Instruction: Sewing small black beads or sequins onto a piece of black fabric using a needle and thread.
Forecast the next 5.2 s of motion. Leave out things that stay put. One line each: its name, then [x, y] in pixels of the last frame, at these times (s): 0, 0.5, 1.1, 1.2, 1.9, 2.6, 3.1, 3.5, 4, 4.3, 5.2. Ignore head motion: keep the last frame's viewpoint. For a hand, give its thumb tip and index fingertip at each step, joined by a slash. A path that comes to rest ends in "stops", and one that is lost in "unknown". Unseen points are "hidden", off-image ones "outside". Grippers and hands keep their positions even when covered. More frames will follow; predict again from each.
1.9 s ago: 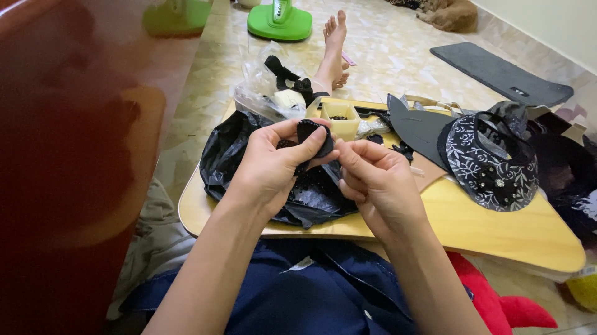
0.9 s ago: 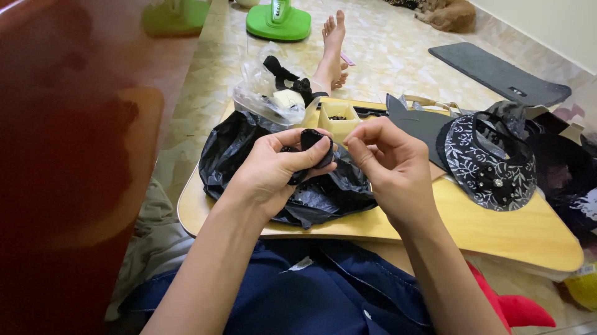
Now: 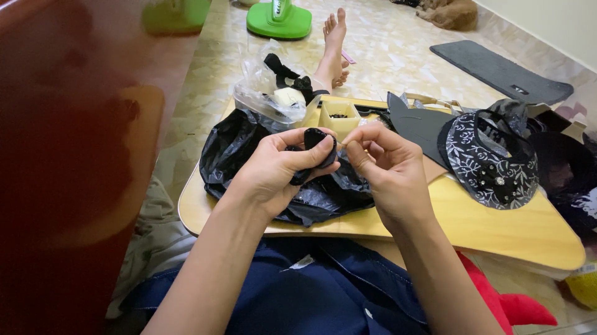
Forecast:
small black fabric piece: [319, 149] [320, 149] [321, 149] [322, 149] [322, 153] [263, 151] [274, 123] [312, 153] stops
sewing needle with thread: [340, 145] [340, 145] [341, 148] [342, 148] hidden hidden hidden [358, 141] [340, 151] stops
left hand: [330, 138]/[330, 134] [330, 140]/[330, 135] [332, 140]/[334, 133] [333, 140]/[335, 135] [340, 150]/[337, 145] [271, 155]/[269, 153] [275, 108]/[301, 105] [325, 147]/[324, 148] [326, 154]/[324, 154] stops
right hand: [342, 141]/[342, 141] [341, 144]/[343, 143] [343, 146]/[342, 144] [343, 147]/[341, 146] [339, 151]/[345, 133] [543, 100]/[523, 107] [447, 124]/[436, 134] [362, 144]/[360, 138] [348, 142]/[345, 145] stops

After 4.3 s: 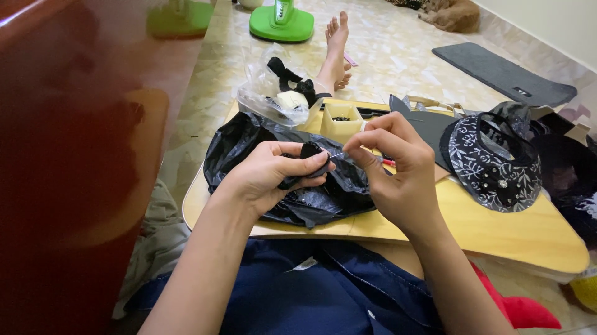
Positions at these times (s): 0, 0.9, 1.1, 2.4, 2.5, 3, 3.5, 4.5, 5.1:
small black fabric piece: [313, 160] [312, 159] [312, 160] [316, 172] [315, 171] [311, 166] [291, 149] [288, 130] [301, 131]
sewing needle with thread: [339, 154] [336, 155] [336, 155] [332, 167] [330, 167] [313, 185] [306, 191] [304, 138] [319, 139]
left hand: [326, 157]/[324, 157] [325, 156]/[323, 157] [327, 156]/[324, 158] [329, 172]/[326, 171] [327, 172]/[325, 171] [319, 172]/[320, 173] [301, 140]/[299, 143] [286, 126]/[287, 112] [301, 130]/[302, 114]
right hand: [350, 143]/[344, 151] [349, 145]/[343, 151] [348, 146]/[343, 152] [335, 170]/[338, 168] [335, 171]/[337, 167] [319, 201]/[321, 170] [313, 185]/[314, 181] [303, 140]/[312, 139] [327, 140]/[325, 143]

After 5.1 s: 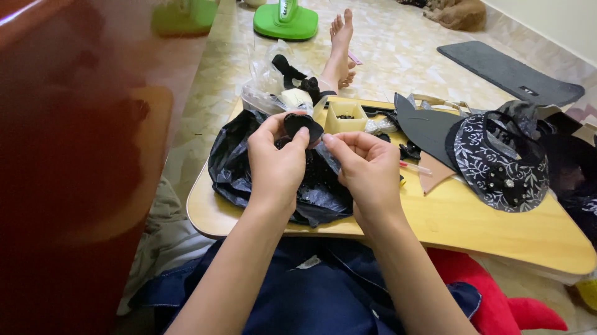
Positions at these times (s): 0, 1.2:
small black fabric piece: [302, 129] [282, 149]
left hand: [302, 128]/[303, 112] [286, 158]/[300, 146]
right hand: [328, 138]/[327, 141] [338, 145]/[331, 151]

